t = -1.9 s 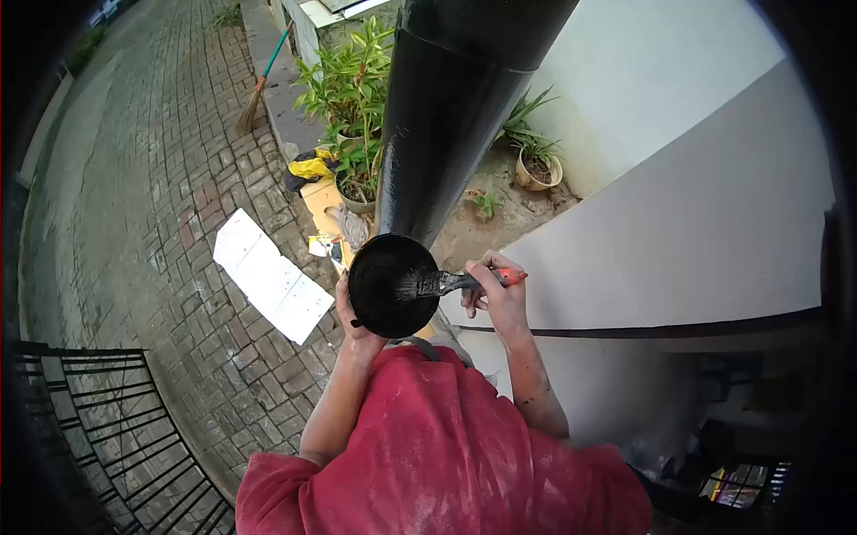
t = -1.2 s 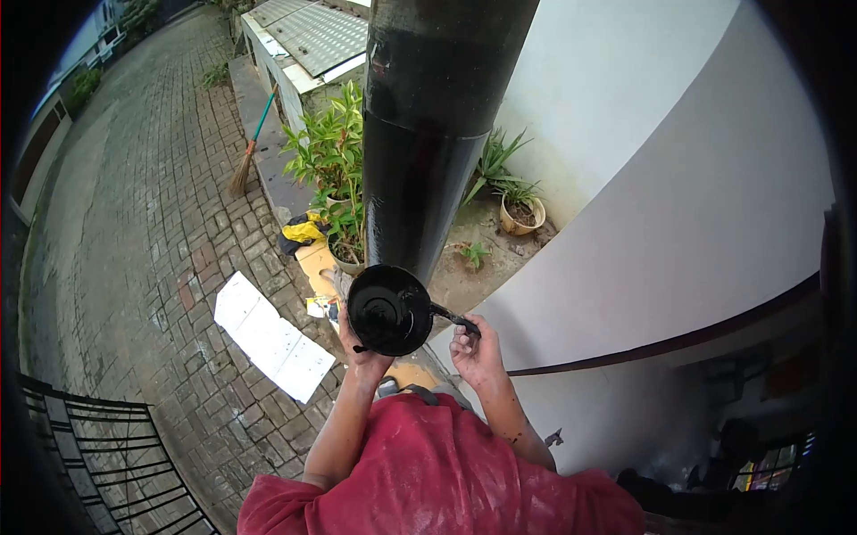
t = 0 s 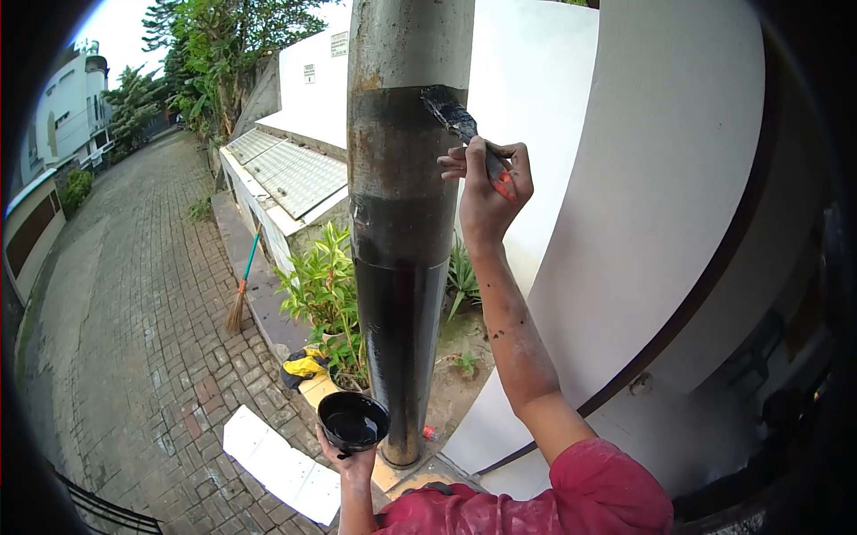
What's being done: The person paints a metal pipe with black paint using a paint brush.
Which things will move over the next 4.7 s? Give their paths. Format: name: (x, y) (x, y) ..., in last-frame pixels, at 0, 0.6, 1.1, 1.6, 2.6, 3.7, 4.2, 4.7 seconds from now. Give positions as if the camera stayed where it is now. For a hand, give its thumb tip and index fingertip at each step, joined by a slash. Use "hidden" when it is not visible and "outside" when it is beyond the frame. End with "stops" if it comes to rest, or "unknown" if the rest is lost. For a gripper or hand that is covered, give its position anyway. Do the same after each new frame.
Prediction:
black plastic paint bowl: (352, 421) (344, 427) (349, 430) (341, 434) (336, 430) (345, 432) (350, 435) (372, 422)
paint brush with red-tipped handle: (470, 136) (461, 141) (474, 162) (475, 134) (432, 121) (454, 154) (480, 216) (478, 267)
left hand: (317, 428)/(339, 405) (307, 430)/(327, 409) (313, 433)/(333, 413) (307, 439)/(328, 417) (301, 435)/(321, 414) (309, 436)/(329, 416) (314, 438)/(335, 418) (335, 428)/(356, 405)
right hand: (476, 138)/(482, 151) (473, 149)/(478, 171) (480, 162)/(488, 184) (476, 137)/(487, 158) (432, 124)/(448, 140) (463, 151)/(478, 170) (487, 201)/(503, 217) (481, 259)/(497, 267)

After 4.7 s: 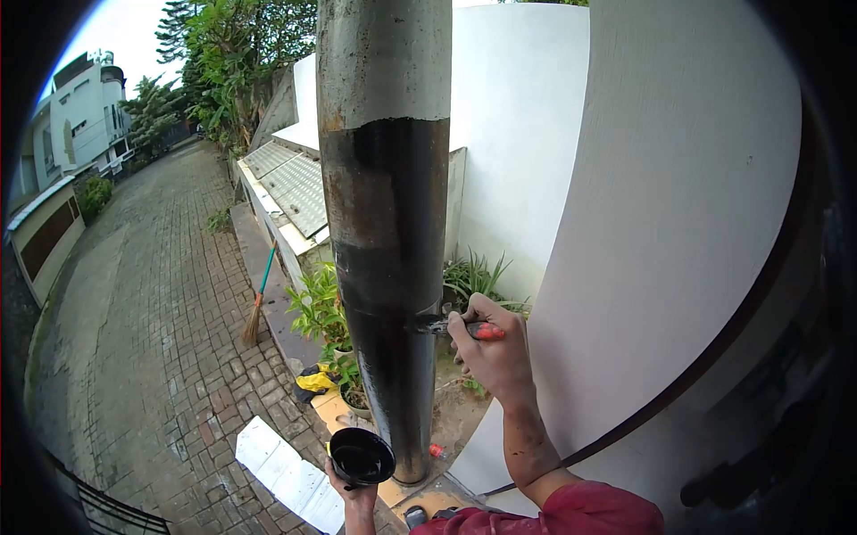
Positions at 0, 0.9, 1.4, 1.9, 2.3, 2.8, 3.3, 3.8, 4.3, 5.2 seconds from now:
black plastic paint bowl: (362, 456) (385, 462) (365, 427) (344, 428) (321, 418) (343, 439) (336, 451) (313, 466) hidden hidden
paint brush with red-tipped handle: (451, 328) (465, 267) (453, 279) (430, 275) (409, 311) (456, 354) (439, 359) (439, 369) (457, 373) (432, 308)
left hand: (325, 459)/(347, 439) (347, 467)/(367, 445) (329, 426)/(354, 409) (311, 424)/(333, 408) (289, 420)/(309, 404) (306, 440)/(328, 422) (300, 458)/(316, 437) (288, 476)/(297, 456) unknown
right hand: (455, 319)/(472, 328) (466, 269)/(486, 287) (451, 281)/(465, 301) (422, 275)/(437, 296) (407, 313)/(420, 328) (450, 368)/(460, 379) (445, 368)/(456, 365) (449, 373)/(456, 369) (456, 373)/(460, 366) (439, 316)/(447, 306)

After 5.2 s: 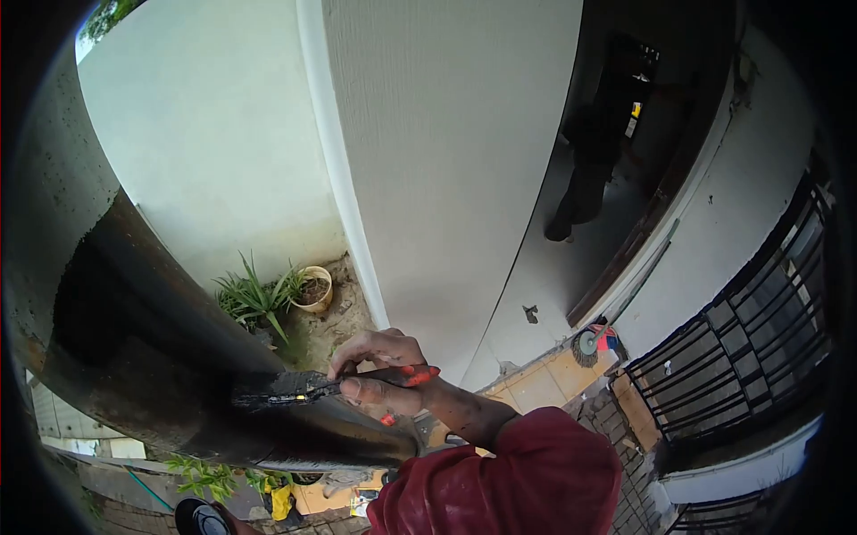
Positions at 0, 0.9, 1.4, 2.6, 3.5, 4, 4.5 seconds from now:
black plastic paint bowl: hidden hidden outside (282, 524) (263, 530) (223, 506) (235, 525)
paint brush with red-tipped handle: (328, 389) (364, 382) (340, 368) (326, 408) (272, 415) (300, 414) (284, 429)
right hand: (344, 386)/(332, 369) (374, 400)/(368, 373) (369, 368)/(363, 345) (347, 395)/(356, 381) (307, 417)/(309, 413) (337, 413)/(325, 412) (319, 430)/(317, 419)

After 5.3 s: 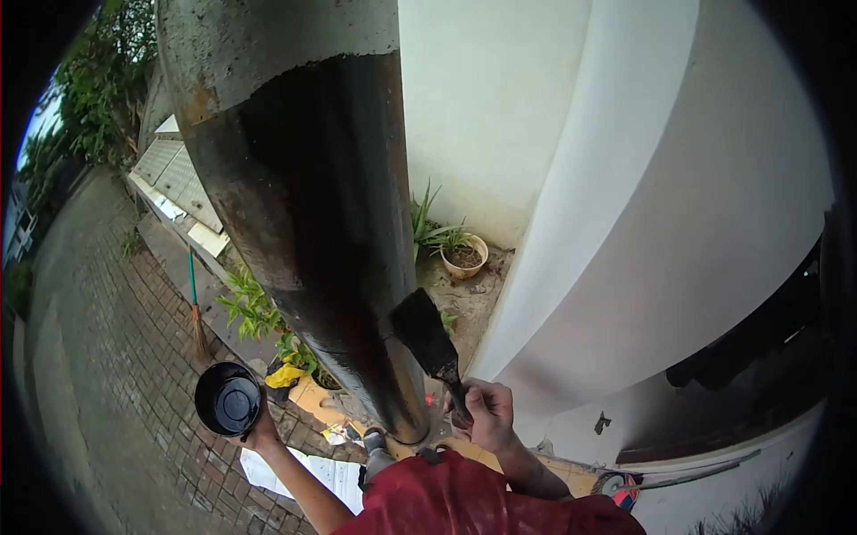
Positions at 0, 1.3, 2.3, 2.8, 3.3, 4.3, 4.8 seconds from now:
black plastic paint bowl: (229, 400) (288, 469) (240, 323) (285, 218) (266, 239) (294, 199) (272, 211)
paint brush with red-tipped handle: (446, 370) (412, 388) (549, 289) (447, 308) (399, 287) (396, 438) (422, 393)
left hand: (215, 421)/(218, 394) (269, 484)/(270, 461) (223, 337)/(232, 316) (279, 227)/(290, 214) (280, 229)/(289, 220) (323, 209)/(331, 201) (295, 217)/(294, 201)
right hand: (469, 390)/(446, 404) (423, 411)/(431, 404) (539, 327)/(541, 321) (406, 324)/(468, 323) (397, 329)/(429, 314) (369, 463)/(405, 463) (407, 454)/(448, 415)

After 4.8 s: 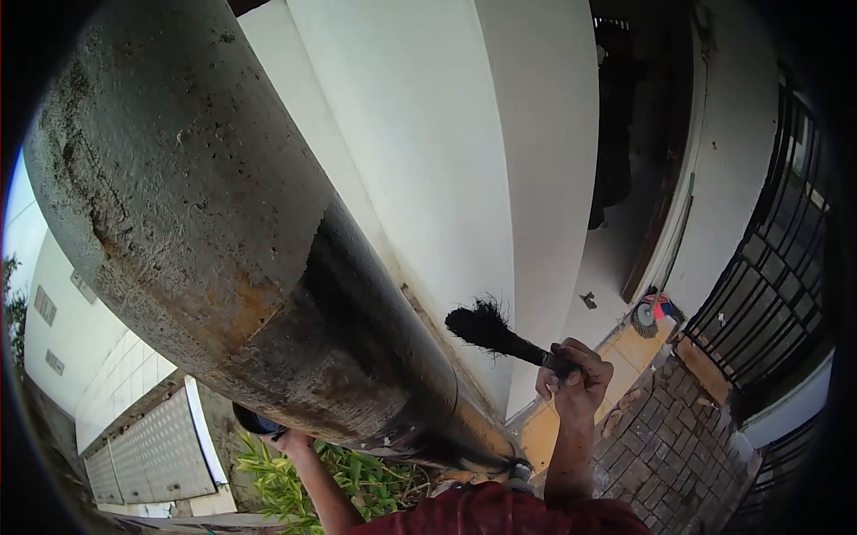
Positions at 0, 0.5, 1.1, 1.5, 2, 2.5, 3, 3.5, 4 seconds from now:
black plastic paint bowl: (257, 421) (258, 439) (263, 440) (281, 444) (286, 461) (295, 466) (295, 461) (290, 451) (266, 416)
paint brush with red-tipped handle: (532, 353) (467, 299) (464, 297) (487, 374) (494, 349) (479, 366) (482, 349) (455, 373) (410, 463)
left hand: (278, 407)/(262, 398) (265, 431)/(260, 417) (257, 447)/(259, 421) (276, 446)/(275, 423) (275, 475)/(275, 446) (286, 479)/(283, 454) (285, 486)/(280, 455) (277, 475)/(276, 443) (251, 434)/(260, 409)
right hand: (571, 377)/(553, 345) (542, 323)/(541, 279) (509, 285)/(509, 252) (525, 365)/(523, 344) (529, 327)/(524, 311) (524, 355)/(501, 342) (528, 334)/(509, 316) (512, 391)/(500, 368) (436, 484)/(450, 466)

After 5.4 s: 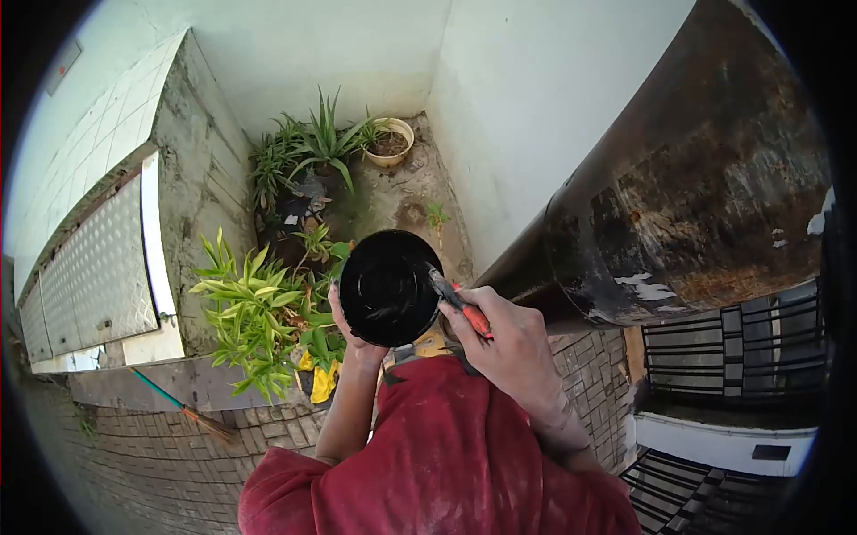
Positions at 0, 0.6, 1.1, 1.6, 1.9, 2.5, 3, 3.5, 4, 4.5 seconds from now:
black plastic paint bowl: (390, 289) (388, 295) (386, 272) (449, 267) (496, 234) (428, 190) (399, 173) (400, 189) (392, 122) (362, 219)
paint brush with red-tipped handle: (449, 293) (450, 314) (445, 322) (535, 369) (716, 387) (758, 378) (765, 350) (764, 340) (798, 321) (802, 349)
left hand: (331, 283)/(364, 256) (334, 290)/(361, 267) (329, 273)/(355, 244) (380, 287)/(424, 244) (410, 274)/(443, 191) (353, 213)/(384, 153) (332, 192)/(365, 141) (338, 207)/(368, 156) (300, 142)/(339, 97) (308, 267)/(339, 201)
right hand: (451, 315)/(466, 300) (467, 310)/(475, 317) (507, 321)/(486, 330) (600, 375)/(588, 365) (731, 430)/(735, 409) (742, 427)/(752, 415) (745, 394)/(757, 387) (762, 388)/(755, 377) (790, 389)/(795, 372) (796, 400)/(789, 387)

